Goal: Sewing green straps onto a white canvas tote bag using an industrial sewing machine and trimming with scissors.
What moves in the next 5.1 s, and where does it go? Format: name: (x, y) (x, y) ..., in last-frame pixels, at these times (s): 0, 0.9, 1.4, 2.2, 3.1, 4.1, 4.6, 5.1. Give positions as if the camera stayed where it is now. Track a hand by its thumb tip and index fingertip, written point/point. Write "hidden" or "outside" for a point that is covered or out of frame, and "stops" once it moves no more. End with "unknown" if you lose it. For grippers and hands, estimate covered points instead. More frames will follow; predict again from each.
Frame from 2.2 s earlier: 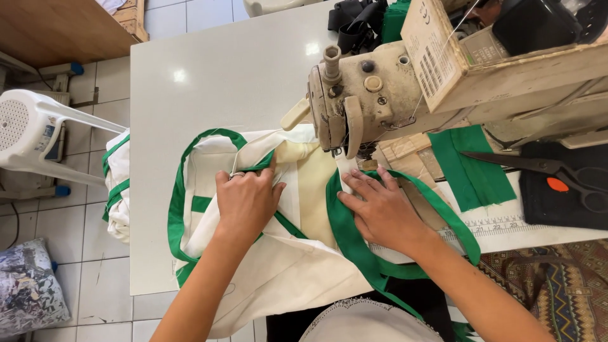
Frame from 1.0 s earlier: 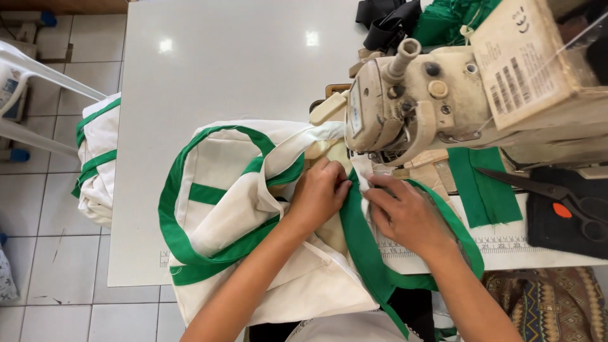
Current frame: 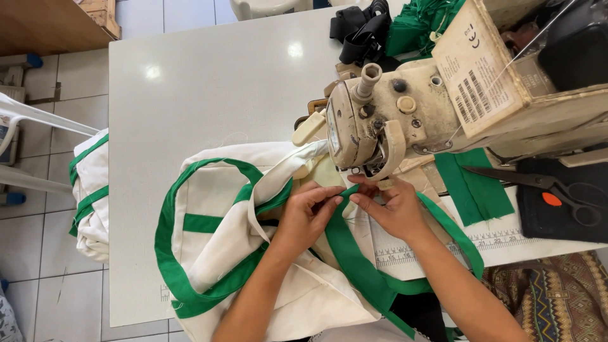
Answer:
left hand: (340, 197)/(346, 187) (346, 199)/(346, 196) (337, 191)/(348, 189) (338, 193)/(341, 192) (335, 191)/(331, 188) (336, 193)/(338, 192) stops
right hand: (349, 198)/(354, 196) (355, 195)/(352, 190) (359, 194)/(355, 188) (351, 188)/(350, 183) (340, 180)/(344, 191) (346, 205)/(353, 190) (367, 186)/(367, 184) (360, 187)/(356, 181)

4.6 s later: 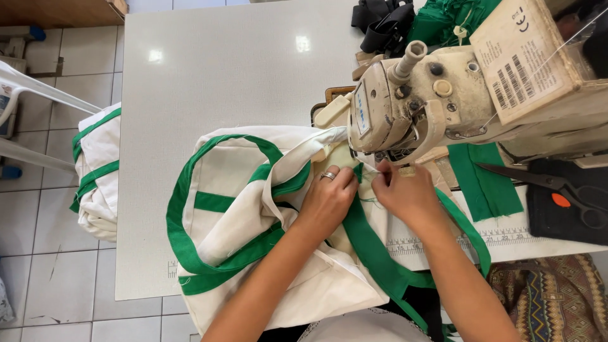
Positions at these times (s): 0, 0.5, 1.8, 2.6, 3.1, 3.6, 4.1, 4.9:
white canvas tote bag with green straps: (282, 222) (284, 223) (283, 223) (283, 222) (284, 222) (287, 221) (288, 222) (302, 229)
left hand: (352, 184)/(353, 185) (354, 184)/(354, 184) (349, 180)/(361, 174) (352, 178)/(358, 172) (355, 178)/(355, 176) (355, 175)/(354, 174) (354, 180)/(354, 180) (311, 180)/(317, 147)
right hand: (382, 176)/(382, 175) (377, 176)/(372, 170) (375, 183)/(369, 170) (376, 181)/(367, 169) (371, 189)/(360, 175) (373, 188)/(363, 177) (363, 188)/(358, 178) (365, 193)/(363, 180)

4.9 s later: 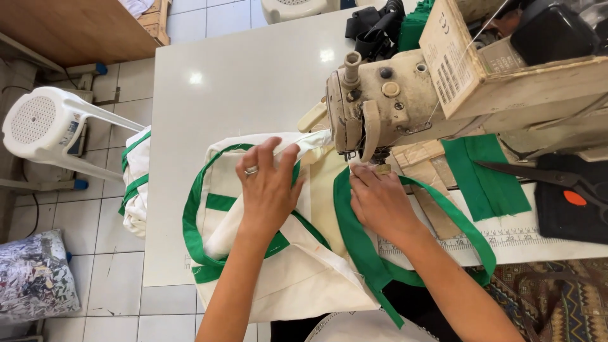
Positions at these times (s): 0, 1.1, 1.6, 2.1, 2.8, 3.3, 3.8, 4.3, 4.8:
white canvas tote bag with green straps: (290, 223) (289, 224) (286, 222) (285, 221) (281, 221) (279, 224) (277, 233) (278, 241) (291, 244)
left hand: (298, 178)/(296, 148) (282, 160)/(293, 159) (282, 162)/(290, 164) (274, 156)/(281, 159) (288, 178)/(282, 173) (296, 189)/(298, 197) (292, 199)/(292, 205) (326, 224)/(312, 200) (342, 211)/(302, 183)

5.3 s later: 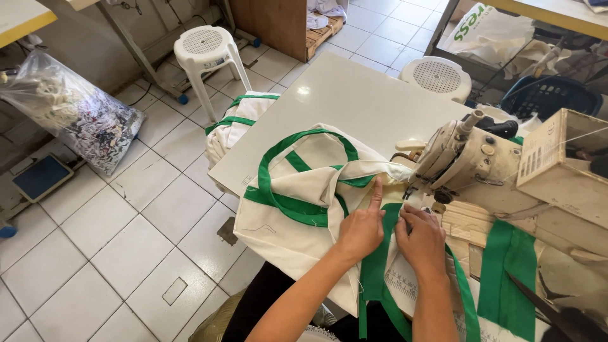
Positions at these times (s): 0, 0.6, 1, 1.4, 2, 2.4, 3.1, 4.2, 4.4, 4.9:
white canvas tote bag with green straps: (328, 217) (337, 217) (337, 216) (336, 218) (334, 215) (334, 215) (332, 213) (329, 208) stops
left hand: (382, 213)/(380, 177) (381, 221)/(381, 178) (381, 220)/(377, 178) (382, 216)/(381, 180) (381, 214)/(375, 180) (382, 214)/(377, 179) (380, 215)/(376, 178) (387, 223)/(393, 209) (388, 225)/(397, 207) (389, 213)/(399, 205)

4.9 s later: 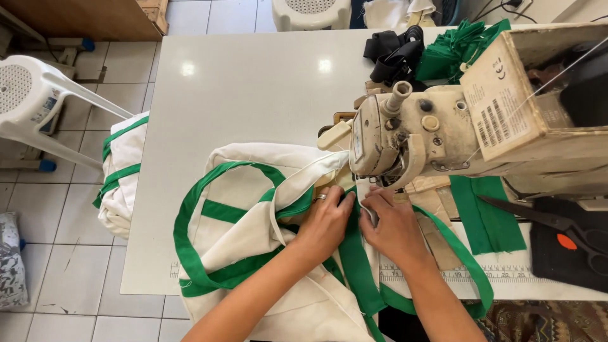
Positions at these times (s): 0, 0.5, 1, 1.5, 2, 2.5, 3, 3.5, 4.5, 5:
left hand: (347, 209)/(352, 194) (347, 207)/(353, 194) (350, 211)/(358, 196) (344, 205)/(353, 191) (343, 198)/(350, 183) (338, 246)/(333, 239) (330, 263)/(337, 256) (340, 221)/(348, 209) (348, 217)/(358, 206) (348, 232)/(361, 215)
right hand: (362, 210)/(362, 206) (361, 207)/(361, 209) (356, 218)/(358, 211) (348, 215)/(353, 205) (348, 206)/(351, 196) (381, 247)/(366, 230) (372, 251)/(357, 242) (380, 239)/(371, 233) (384, 235)/(372, 237) (373, 242)/(362, 245)

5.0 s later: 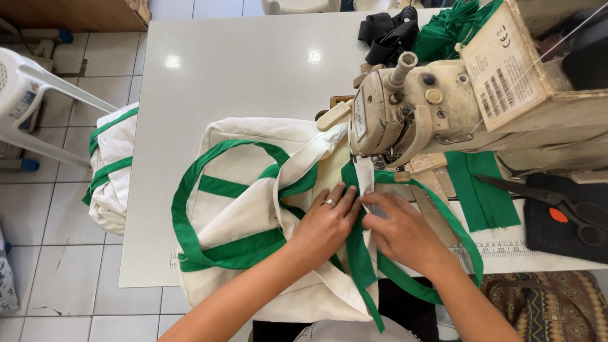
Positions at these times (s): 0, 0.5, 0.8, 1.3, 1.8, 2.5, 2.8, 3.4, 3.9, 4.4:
left hand: (349, 214)/(362, 197) (342, 212)/(349, 202) (341, 208)/(362, 189) (354, 201)/(361, 194) (361, 206)/(375, 196) (384, 227)/(374, 231) (365, 227)/(361, 229) (352, 231)/(354, 223) (361, 217)/(367, 211) (370, 264)/(370, 259)
right hand: (375, 222)/(365, 225) (365, 221)/(354, 220) (372, 233)/(349, 216) (385, 269)/(366, 246) (392, 265)/(374, 250) (392, 262)/(376, 248) (390, 260)/(378, 250) (383, 239)/(371, 233) (387, 244)/(382, 245) (391, 255)/(380, 255)

